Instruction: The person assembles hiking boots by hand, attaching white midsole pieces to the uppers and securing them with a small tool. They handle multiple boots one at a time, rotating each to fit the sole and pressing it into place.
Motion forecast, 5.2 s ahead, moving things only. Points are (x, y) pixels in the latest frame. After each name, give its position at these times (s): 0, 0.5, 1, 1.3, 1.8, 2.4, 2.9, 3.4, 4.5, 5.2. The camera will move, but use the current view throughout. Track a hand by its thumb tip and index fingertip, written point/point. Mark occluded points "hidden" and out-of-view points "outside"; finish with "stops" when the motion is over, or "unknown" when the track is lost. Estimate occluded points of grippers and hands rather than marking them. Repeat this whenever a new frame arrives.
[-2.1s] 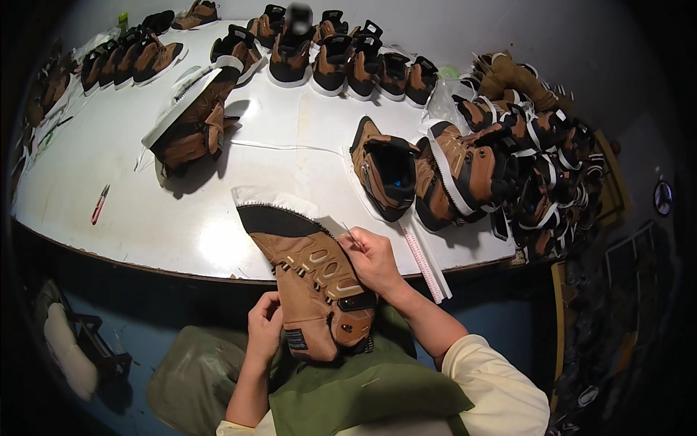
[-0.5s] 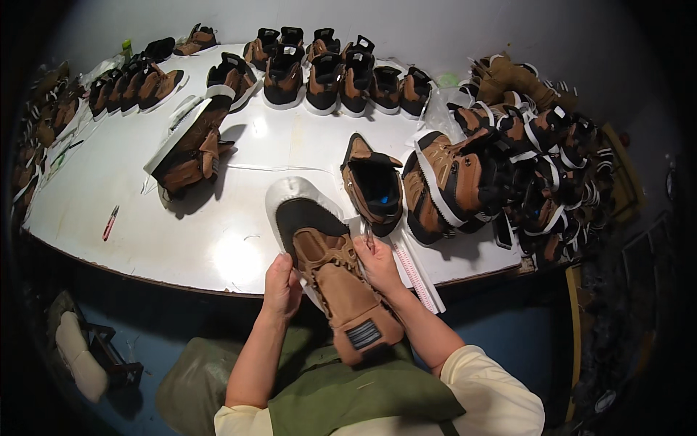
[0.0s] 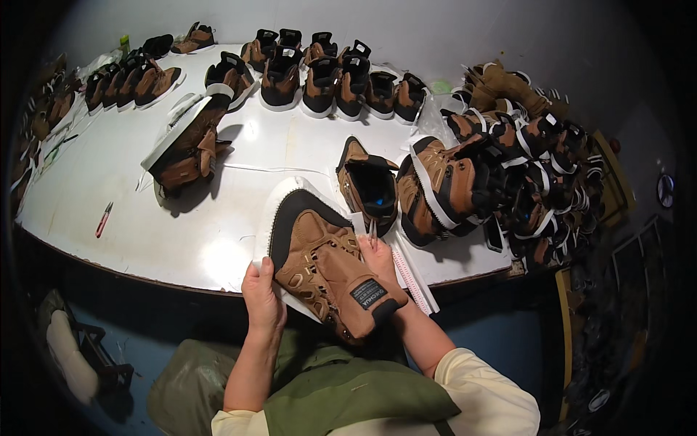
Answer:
brown and black hiking boot with white sole: (323, 265) (308, 290) (304, 296) (304, 296) (304, 298) (313, 291) (322, 287) (329, 284) (338, 276) (339, 273)
small red thread snips: (372, 232) (374, 258) (374, 266) (374, 267) (376, 269) (385, 259) (379, 254) (378, 252) (380, 248) (383, 247)
left hand: (265, 258)/(275, 248) (246, 276)/(253, 268) (243, 277)/(248, 273) (243, 278)/(248, 270) (242, 280)/(248, 270) (248, 284)/(256, 273) (254, 283)/(268, 275) (256, 284)/(272, 273) (286, 285)/(296, 278) (282, 285)/(299, 274)
right hand: (358, 236)/(352, 247) (357, 253)/(357, 265) (356, 261)/(355, 274) (357, 262)/(355, 275) (359, 264)/(356, 277) (367, 256)/(363, 269) (364, 258)/(354, 263) (363, 255)/(350, 263) (361, 253)/(354, 261) (363, 250)/(353, 254)

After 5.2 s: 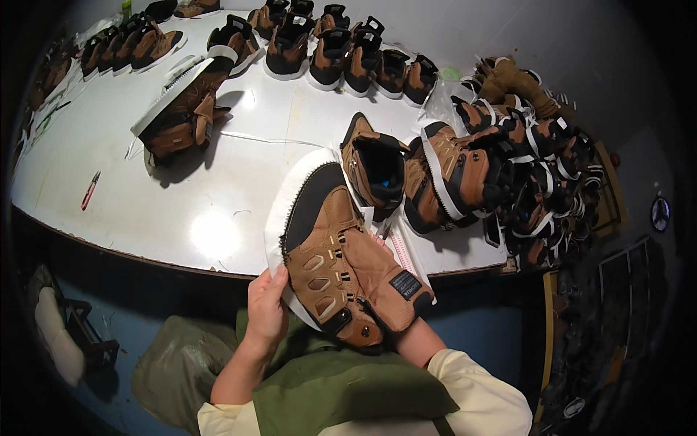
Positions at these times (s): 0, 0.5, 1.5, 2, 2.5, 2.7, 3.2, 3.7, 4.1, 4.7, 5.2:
brown and black hiking boot with white sole: (338, 256) (332, 253) (325, 246) (321, 236) (323, 223) (322, 226) (311, 225) (310, 222) (311, 222) (313, 225) (313, 227)
small red thread snips: (383, 231) (378, 227) (374, 218) (366, 207) (415, 189) (371, 207) (350, 241) (351, 239) (358, 232) (357, 228) (359, 220)
left hand: (278, 268)/(297, 256) (271, 271)/(291, 259) (266, 273)/(285, 258) (276, 262)/(283, 244) (287, 241)/(290, 234) (287, 254)/(289, 253) (295, 226)/(291, 221) (297, 219)/(294, 219) (286, 216)/(285, 209) (290, 216)/(296, 208) (291, 220)/(292, 213)
right hand: (362, 233)/(351, 236) (361, 231)/(353, 235) (358, 222)/(350, 223) (349, 206)/(342, 218) (394, 185)/(380, 191) (368, 194)/(358, 192) (342, 227)/(334, 220) (345, 226)/(335, 219) (358, 223)/(339, 216) (354, 223)/(335, 216) (348, 214)/(346, 220)

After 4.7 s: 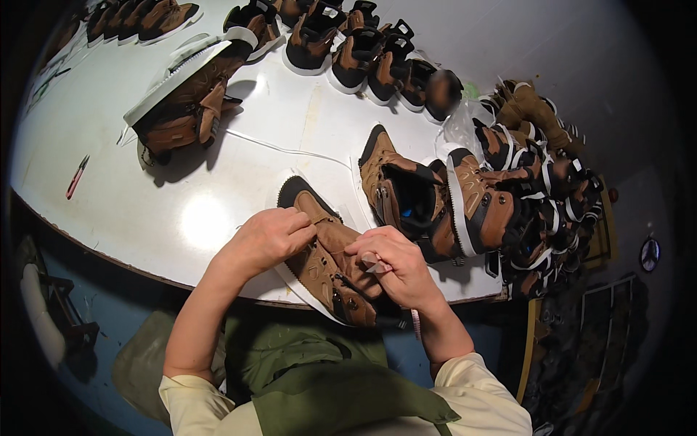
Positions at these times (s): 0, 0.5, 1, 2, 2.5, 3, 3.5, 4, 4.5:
brown and black hiking boot with white sole: (327, 254) (327, 256) (328, 255) (343, 252) (325, 273) (320, 283) (322, 277) (327, 275) (326, 281)
small red thread snips: (377, 265) (380, 257) (385, 254) (429, 214) (425, 246) (428, 263) (405, 271) (406, 284) (408, 296)
left hand: (300, 238)/(309, 230) (300, 241)/(303, 235) (300, 239)/(307, 233) (310, 278)/(320, 267) (282, 286)/(294, 265) (276, 291)/(294, 274) (277, 291)/(297, 277) (279, 292)/(298, 274) (275, 283)/(296, 269)
right hand: (374, 258)/(355, 250) (369, 250)/(365, 254) (374, 249)/(370, 253) (411, 212)/(396, 224) (413, 234)/(391, 243) (417, 252)/(392, 259) (396, 272)/(379, 270) (390, 288)/(364, 277) (399, 302)/(377, 286)

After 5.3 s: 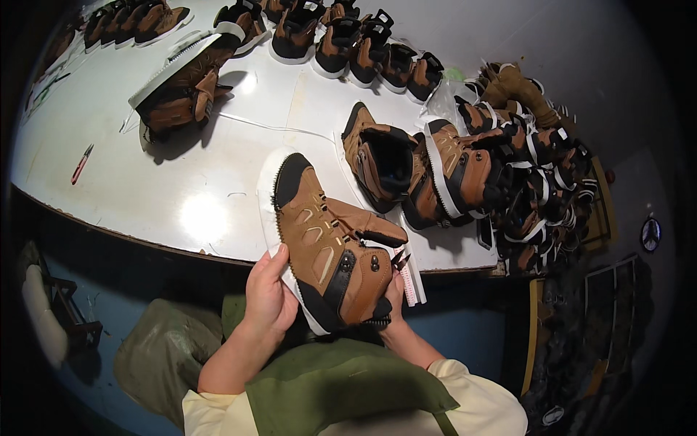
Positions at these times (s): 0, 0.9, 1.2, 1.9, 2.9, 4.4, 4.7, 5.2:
brown and black hiking boot with white sole: (325, 246) (328, 226) (324, 218) (315, 223) (310, 218) (320, 211) (326, 215) (337, 214)
small red thread snips: (400, 262) (396, 225) (397, 208) (401, 232) (376, 266) (372, 282) (370, 277) (379, 260)
left hand: (280, 244)/(299, 230) (309, 268)/(296, 239) (296, 257)/(294, 225) (298, 268)/(293, 231) (284, 266)/(279, 229) (289, 264)/(286, 232) (292, 259)/(287, 230) (317, 279)/(293, 242)
right hand: (380, 264)/(365, 260) (378, 231)/(362, 226) (387, 204)/(360, 205) (385, 227)/(369, 222) (348, 280)/(349, 239) (343, 292)/(358, 257) (341, 284)/(356, 252) (353, 261)/(365, 231)

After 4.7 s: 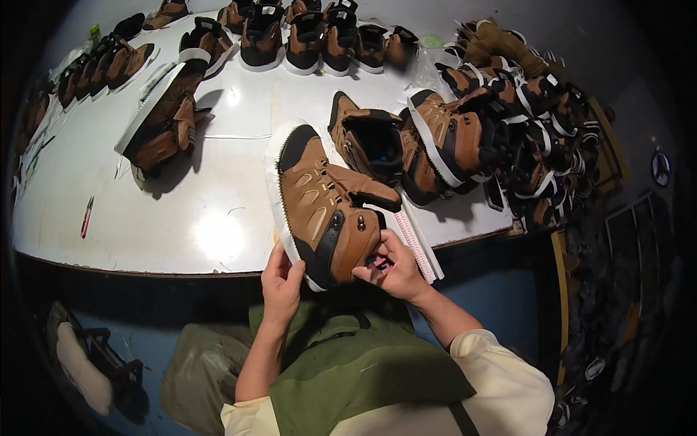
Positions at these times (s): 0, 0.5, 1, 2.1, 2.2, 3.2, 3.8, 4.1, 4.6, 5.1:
brown and black hiking boot with white sole: (325, 211) (334, 208) (312, 192) (286, 181) (290, 176) (274, 188) (266, 187) (263, 189) (259, 184) (266, 172)
small red thread snips: (380, 264) (384, 246) (354, 166) (304, 190) (309, 176) (203, 134) (193, 136) (193, 137) (186, 146) (186, 148)
left hand: (301, 261)/(291, 233) (328, 276)/(298, 245) (315, 257)/(268, 222) (270, 237)/(255, 203) (280, 238)/(256, 205) (252, 259)/(245, 251) (237, 258)/(234, 248) (238, 258)/(237, 254) (243, 249)/(242, 245) (248, 237)/(248, 235)
right hand: (353, 276)/(362, 242) (357, 252)/(364, 219) (341, 172)/(329, 181) (285, 206)/(275, 175) (290, 187)/(280, 159) (209, 167)/(210, 161) (199, 170)/(203, 160) stops

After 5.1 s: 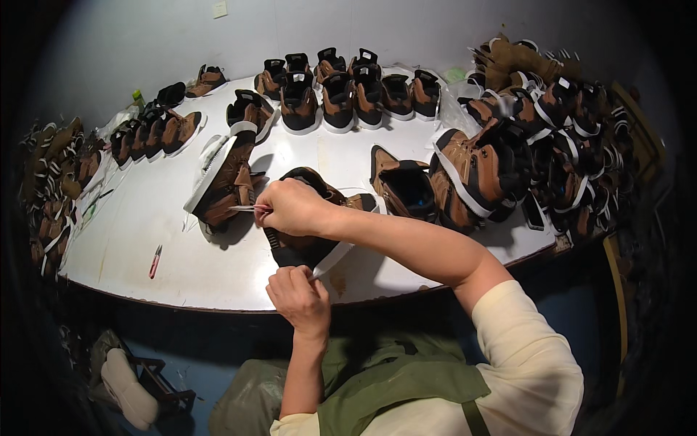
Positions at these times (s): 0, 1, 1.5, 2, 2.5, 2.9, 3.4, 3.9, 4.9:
brown and black hiking boot with white sole: (318, 225) (314, 228) (316, 235) (328, 242) (326, 262) (324, 267) (333, 263) (333, 265) (342, 264)
small red thread snips: (251, 208) (330, 272) (335, 283) (367, 269) (370, 292) (374, 293) (383, 277) (386, 269) (392, 263)
left hand: (307, 278)/(306, 275) (294, 287)/(294, 285) (299, 294)/(298, 291) (335, 295)/(289, 272) (297, 300)/(286, 286) (317, 303)/(293, 280) (323, 323)/(305, 304) (328, 337)/(307, 313) (339, 340)/(319, 319)
right hand: (261, 225)/(263, 220) (331, 268)/(329, 257) (339, 272)/(341, 267) (366, 262)/(370, 260) (370, 280)/(371, 278) (374, 282)/(373, 282) (368, 283)/(373, 270) (371, 272)/(368, 278) (380, 263)/(372, 270)

